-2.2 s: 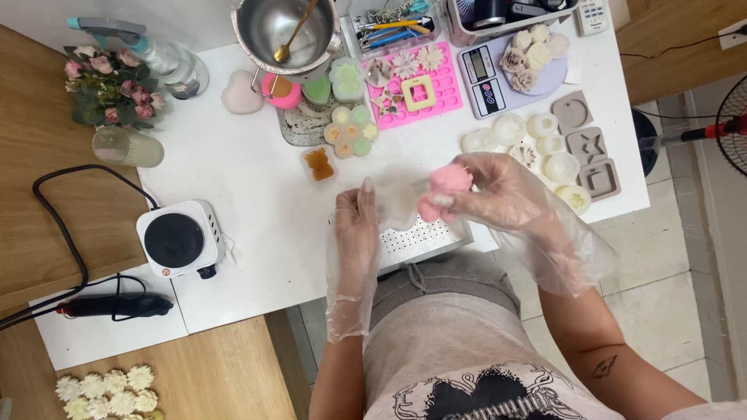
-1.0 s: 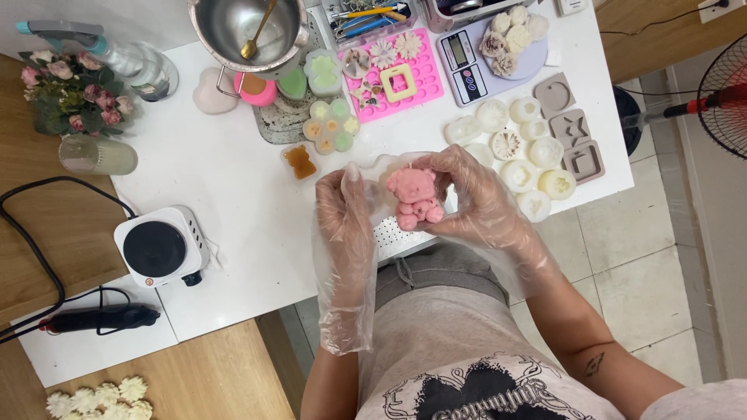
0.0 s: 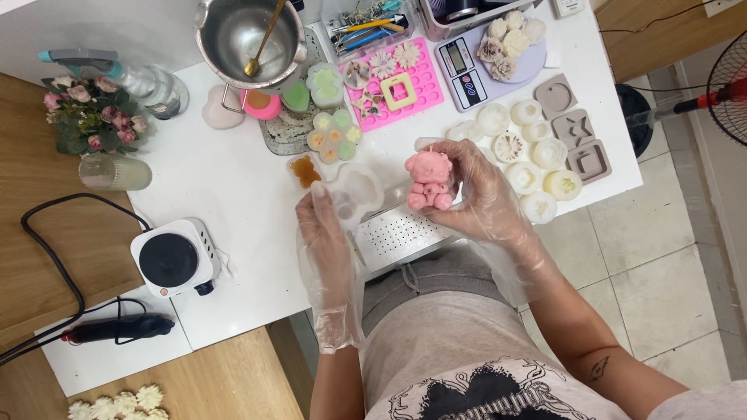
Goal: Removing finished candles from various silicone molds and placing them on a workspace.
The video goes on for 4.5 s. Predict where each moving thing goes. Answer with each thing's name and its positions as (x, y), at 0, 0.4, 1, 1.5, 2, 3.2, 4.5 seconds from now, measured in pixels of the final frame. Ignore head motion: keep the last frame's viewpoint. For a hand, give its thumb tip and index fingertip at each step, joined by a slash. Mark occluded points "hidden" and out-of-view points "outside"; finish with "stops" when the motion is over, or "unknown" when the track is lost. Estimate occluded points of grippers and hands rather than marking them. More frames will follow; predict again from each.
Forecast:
pink teddy bear candle: (430, 180) (426, 185) (471, 159) (542, 137) (658, 135) (643, 117) outside
translucent bear silicone mold: (354, 192) (315, 207) (309, 199) (349, 195) (404, 177) (517, 207) (483, 285)
left hand: (320, 190)/(331, 190) (275, 215)/(298, 204) (278, 217)/(290, 204) (317, 205)/(323, 182) (409, 177)/(395, 163) (527, 199)/(494, 202) outside
right hand: (423, 213)/(429, 147) (421, 218)/(428, 153) (442, 192)/(472, 134) (500, 159)/(560, 117) (613, 140)/(683, 115) (637, 148)/(679, 74) outside

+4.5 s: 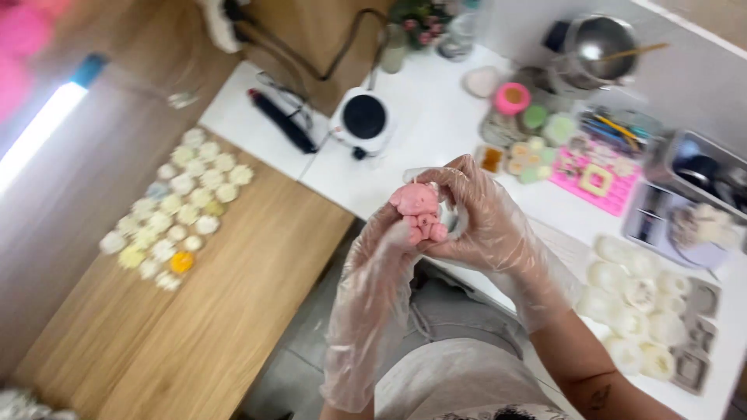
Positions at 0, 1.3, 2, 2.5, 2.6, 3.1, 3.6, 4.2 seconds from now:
pink teddy bear candle: (419, 211) (178, 294) (199, 287) (195, 289) (196, 289) (211, 288) (211, 288) hidden
left hand: (392, 225)/(421, 195) (170, 296)/(174, 288) (218, 281)/(181, 297) (213, 282)/(178, 298) (212, 282)/(177, 297) (228, 279)/(188, 305) (376, 204)/(343, 179) (523, 216)/(490, 187)
right hand: (415, 249)/(417, 177) (328, 256)/(313, 220) (333, 252)/(320, 219) (336, 252)/(327, 221) (336, 254)/(327, 222) (338, 248)/(330, 214) (381, 262)/(386, 251) (490, 284)/(489, 284)

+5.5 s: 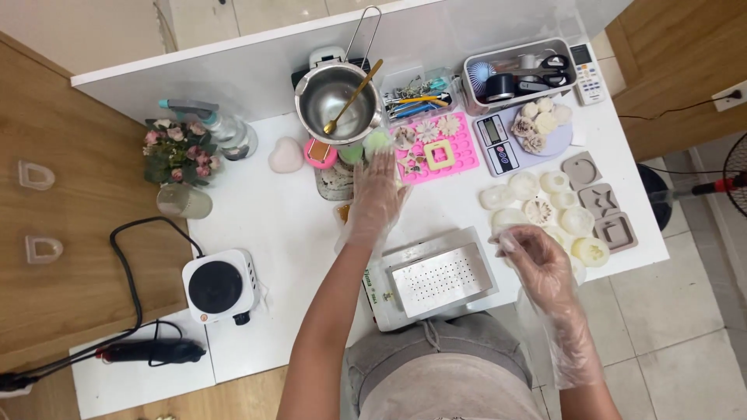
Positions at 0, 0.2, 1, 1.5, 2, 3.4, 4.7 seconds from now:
left hand: (411, 182)/(390, 148) (414, 172)/(387, 138) (415, 173)/(386, 137) (399, 176)/(366, 144) (396, 173)/(364, 142) (365, 171)/(332, 143) (312, 176)/(275, 146)
right hand: (506, 247)/(505, 238) (536, 258)/(534, 253) (537, 253)/(536, 250) (532, 247)/(533, 245) (532, 246)/(531, 246) (521, 245)/(522, 245) (532, 259)/(534, 255)

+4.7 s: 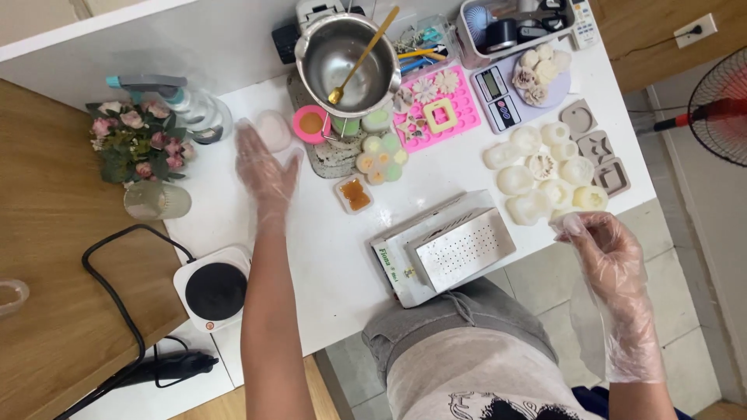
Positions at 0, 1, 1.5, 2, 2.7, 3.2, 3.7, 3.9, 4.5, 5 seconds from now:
pale pink heart candle: (272, 131) (472, 232) (545, 210) (521, 202) (509, 197) (514, 207) (513, 221) (491, 216) (486, 217) (502, 187)
translucent heart silicone mold: (272, 131) (473, 232) (548, 210) (524, 198) (513, 195) (519, 202) (513, 216) (510, 213) (528, 217) (527, 198)
left hand: (301, 153)/(253, 121) (477, 270)/(463, 206) (497, 267)/(415, 211) (579, 217)/(559, 183) (542, 199)/(518, 171) (580, 214)/(552, 190) (553, 204)/(553, 189) (514, 201)/(517, 179) (494, 196)/(506, 172) (628, 227)/(555, 162)
right hand: (572, 228)/(572, 223) (473, 234)/(463, 200) (599, 213)/(567, 172) (644, 198)/(606, 163) (618, 190)/(571, 201) (617, 225)/(586, 191) (630, 198)/(577, 210) (642, 183)/(583, 184) outside/(719, 229) (607, 186)/(578, 206)

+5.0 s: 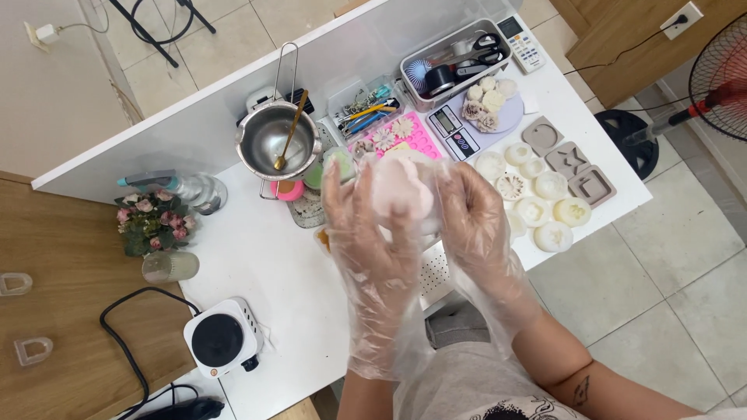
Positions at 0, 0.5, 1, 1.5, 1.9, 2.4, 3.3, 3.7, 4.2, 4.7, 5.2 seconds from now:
pale pink heart candle: (397, 190) (400, 192) (354, 168) (369, 185) (415, 195) (423, 218) (434, 240) (417, 249) (389, 252) (383, 262) (395, 241)
translucent heart silicone mold: (425, 198) (434, 197) (448, 169) (485, 176) (517, 195) (514, 202) (485, 187) (475, 196) (470, 199) (469, 192) (480, 172)
left hand: (403, 202)/(366, 160) (420, 191)/(398, 157) (326, 170)/(350, 147) (318, 167)/(371, 161) (385, 177)/(417, 173) (409, 211)/(425, 206) (444, 248)/(441, 210) (420, 262)/(419, 223) (411, 266)/(391, 233) (359, 257)/(388, 250) (377, 236)/(388, 231)
right hand: (443, 176)/(434, 197) (459, 162)/(427, 166) (477, 153)/(461, 156) (508, 170)/(481, 164) (545, 181)/(506, 171) (527, 192)/(509, 187) (501, 175)/(480, 175) (486, 182)/(472, 179) (482, 183)/(465, 181) (500, 168)/(461, 171) (473, 190)/(480, 147)

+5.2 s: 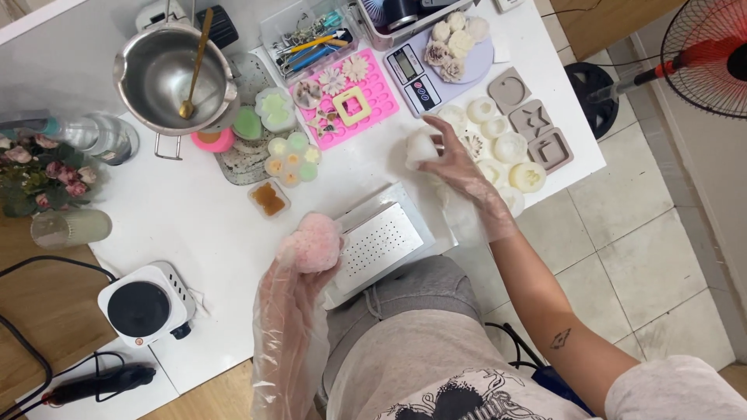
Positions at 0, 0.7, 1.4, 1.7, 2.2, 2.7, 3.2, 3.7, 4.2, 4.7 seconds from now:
pale pink heart candle: (313, 243) (321, 232) (393, 212) (389, 221) (353, 244) (319, 279) (382, 237) (494, 89) (489, 68) (382, 90)
translucent heart silicone mold: (423, 147) (491, 56) (491, 217) (479, 215) stops
left hand: (285, 245)/(310, 227) (296, 235)/(307, 219) (374, 212)/(380, 200) (357, 220)/(380, 212) (289, 235)/(353, 230) (273, 264)/(318, 249) (287, 268)/(320, 256) (329, 304)/(351, 290) (345, 227)/(356, 232) (333, 237)/(349, 235)
right hand: (413, 169)/(423, 117) (505, 41)/(485, 43) (486, 239)/(499, 200) (475, 239)/(496, 196) (364, 290)/(365, 208) (336, 296)/(308, 260) (390, 259)/(382, 214) (492, 116)/(499, 73) (489, 93)/(489, 54) (382, 102)/(383, 75)

